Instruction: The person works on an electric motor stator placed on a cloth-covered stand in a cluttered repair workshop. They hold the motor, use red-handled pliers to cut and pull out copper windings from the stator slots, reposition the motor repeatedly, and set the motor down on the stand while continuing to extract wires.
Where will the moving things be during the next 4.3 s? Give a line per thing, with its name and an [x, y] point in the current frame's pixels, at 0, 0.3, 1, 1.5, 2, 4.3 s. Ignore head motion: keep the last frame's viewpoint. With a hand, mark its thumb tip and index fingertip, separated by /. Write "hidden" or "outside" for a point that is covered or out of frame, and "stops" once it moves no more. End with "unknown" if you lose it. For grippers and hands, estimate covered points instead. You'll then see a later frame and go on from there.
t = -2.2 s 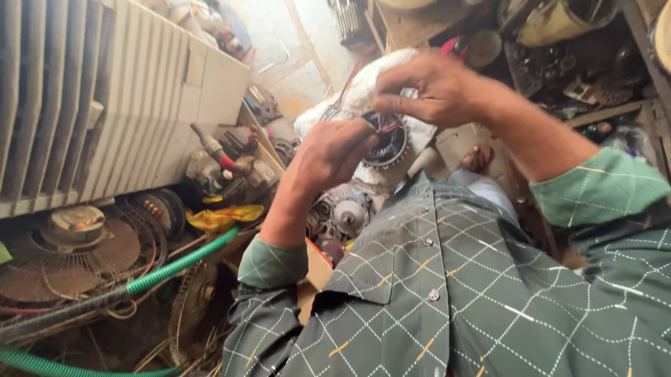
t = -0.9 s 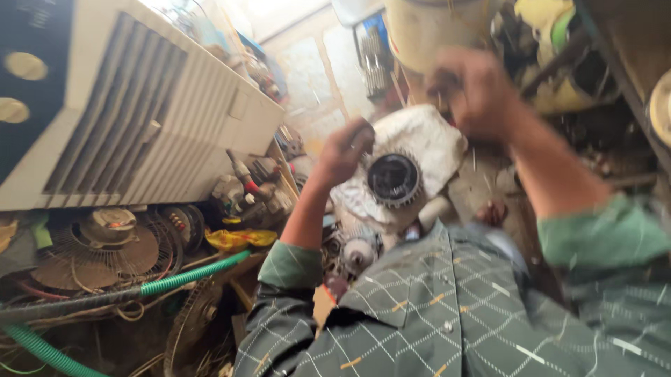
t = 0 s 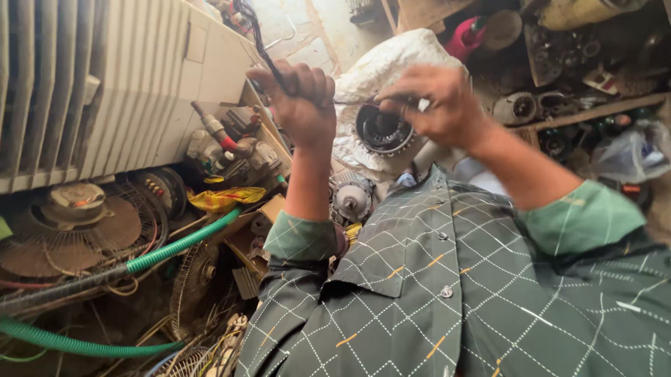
bundle of copper winding wire: [267, 58] [243, 33] [259, 51] [363, 38] [439, 72] hidden
left hand: [249, 74]/[290, 91] [241, 49]/[286, 75] [253, 79]/[291, 82] [340, 72]/[392, 53] [448, 144]/outside [388, 115]/[374, 132]
right hand: [385, 111]/[383, 96] [369, 122]/[365, 126] [422, 115]/[425, 73] [404, 123]/[413, 81] [466, 111]/[474, 114] unknown

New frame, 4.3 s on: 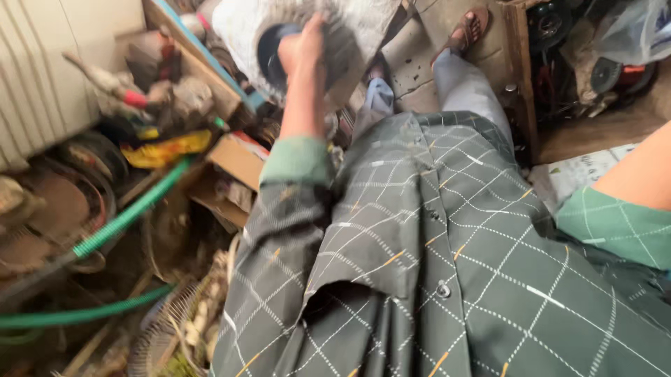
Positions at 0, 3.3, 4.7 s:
finned electric motor stator: [304, 58] [278, 91] [287, 28]
left hand: [322, 18]/[314, 41] [244, 82]/[252, 83] [316, 96]/[338, 93]

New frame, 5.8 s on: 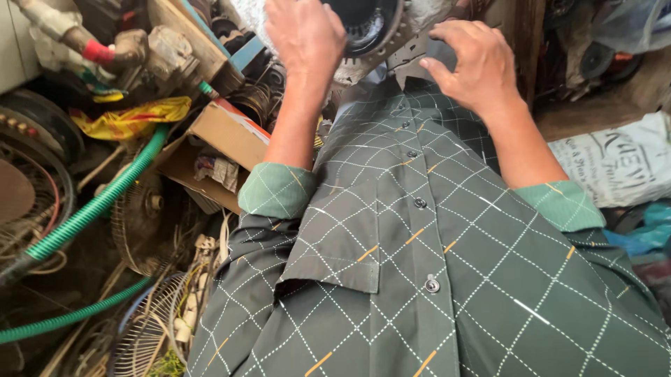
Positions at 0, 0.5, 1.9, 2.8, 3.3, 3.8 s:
finned electric motor stator: [362, 26] [342, 15] outside outside outside outside
left hand: [328, 10]/[313, 5] [301, 0]/[303, 8] [346, 35]/[338, 17] outside outside outside
right hand: [428, 63]/[437, 40] [351, 62]/[355, 31] [352, 48]/[342, 22] outside outside unknown

